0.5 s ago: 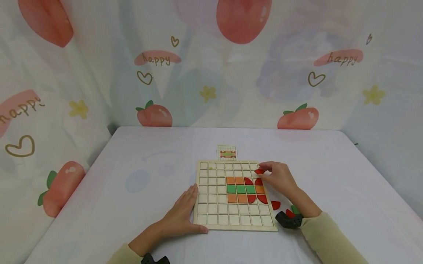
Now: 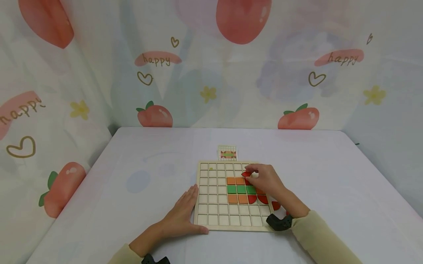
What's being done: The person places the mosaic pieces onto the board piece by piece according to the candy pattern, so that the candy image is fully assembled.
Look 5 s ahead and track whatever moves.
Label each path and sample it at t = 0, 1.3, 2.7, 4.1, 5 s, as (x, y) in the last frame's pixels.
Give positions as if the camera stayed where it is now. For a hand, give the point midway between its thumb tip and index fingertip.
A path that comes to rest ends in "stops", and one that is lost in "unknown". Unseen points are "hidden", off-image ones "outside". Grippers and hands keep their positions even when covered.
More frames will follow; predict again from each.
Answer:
red quarter-circle mosaic piece: (247, 175) (222, 181) stops
right hand: (252, 173) (228, 180) (228, 181) (258, 186) (287, 194)

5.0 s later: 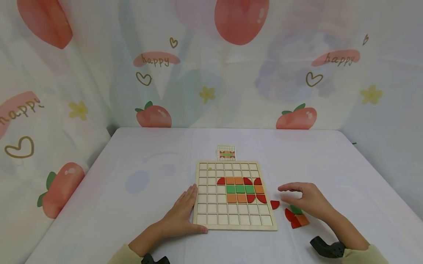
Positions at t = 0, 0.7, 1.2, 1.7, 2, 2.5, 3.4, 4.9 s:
green square mosaic piece: (296, 210) (296, 210) (295, 207) (296, 205) (296, 205) (289, 199) (257, 193) (227, 191)
right hand: (286, 194) (297, 204) (298, 205) (301, 204) (301, 203) (295, 198) (263, 192) (233, 190)

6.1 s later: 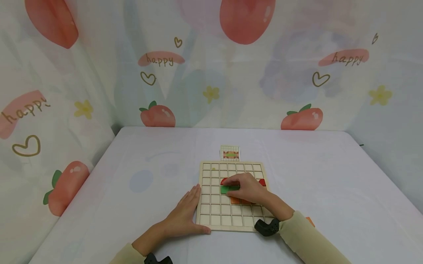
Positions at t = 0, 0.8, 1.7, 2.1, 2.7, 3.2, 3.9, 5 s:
red quarter-circle mosaic piece: (279, 207) (279, 207) (279, 207) (279, 205) (280, 206) (281, 207) (266, 197) (235, 195)
right hand: (231, 189) (252, 190) (278, 199) (282, 203) (284, 204) (287, 205) (274, 197) (243, 195)

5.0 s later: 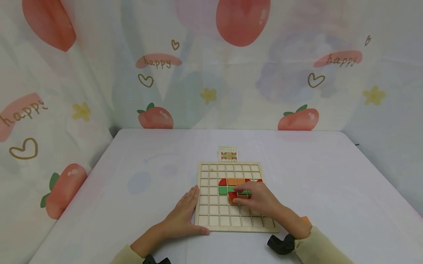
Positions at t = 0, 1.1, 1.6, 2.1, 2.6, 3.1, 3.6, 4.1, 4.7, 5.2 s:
red quarter-circle mosaic piece: (233, 196) (224, 199) stops
red quarter-circle mosaic piece: (291, 217) (291, 217) (291, 217) (291, 217) (291, 217) (291, 217) (291, 217) (291, 217) (290, 210) (294, 203)
right hand: (241, 195) (230, 199) (230, 199) (234, 198) (253, 200) (269, 202) (282, 204) (292, 213) (291, 208) (293, 203)

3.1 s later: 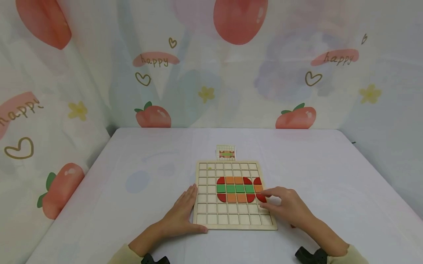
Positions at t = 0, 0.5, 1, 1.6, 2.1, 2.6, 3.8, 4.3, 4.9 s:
red quarter-circle mosaic piece: (289, 212) (289, 212) (289, 212) (287, 207) (291, 200) (292, 202) (290, 205) (286, 202) (284, 203)
right hand: (267, 200) (280, 202) (289, 211) (289, 205) (290, 201) (294, 201) (294, 204) (289, 202) (288, 205)

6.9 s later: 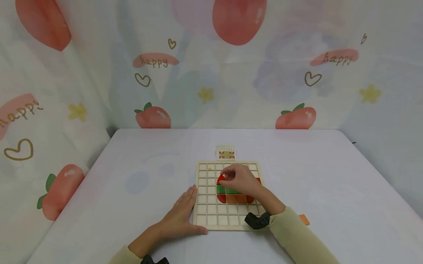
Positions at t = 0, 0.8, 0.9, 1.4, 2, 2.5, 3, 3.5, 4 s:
red quarter-circle mosaic piece: (221, 178) (214, 179) (213, 179) stops
right hand: (227, 179) (219, 180) (219, 180) (217, 181) (223, 177) (239, 182) (257, 189) (272, 197) (287, 204)

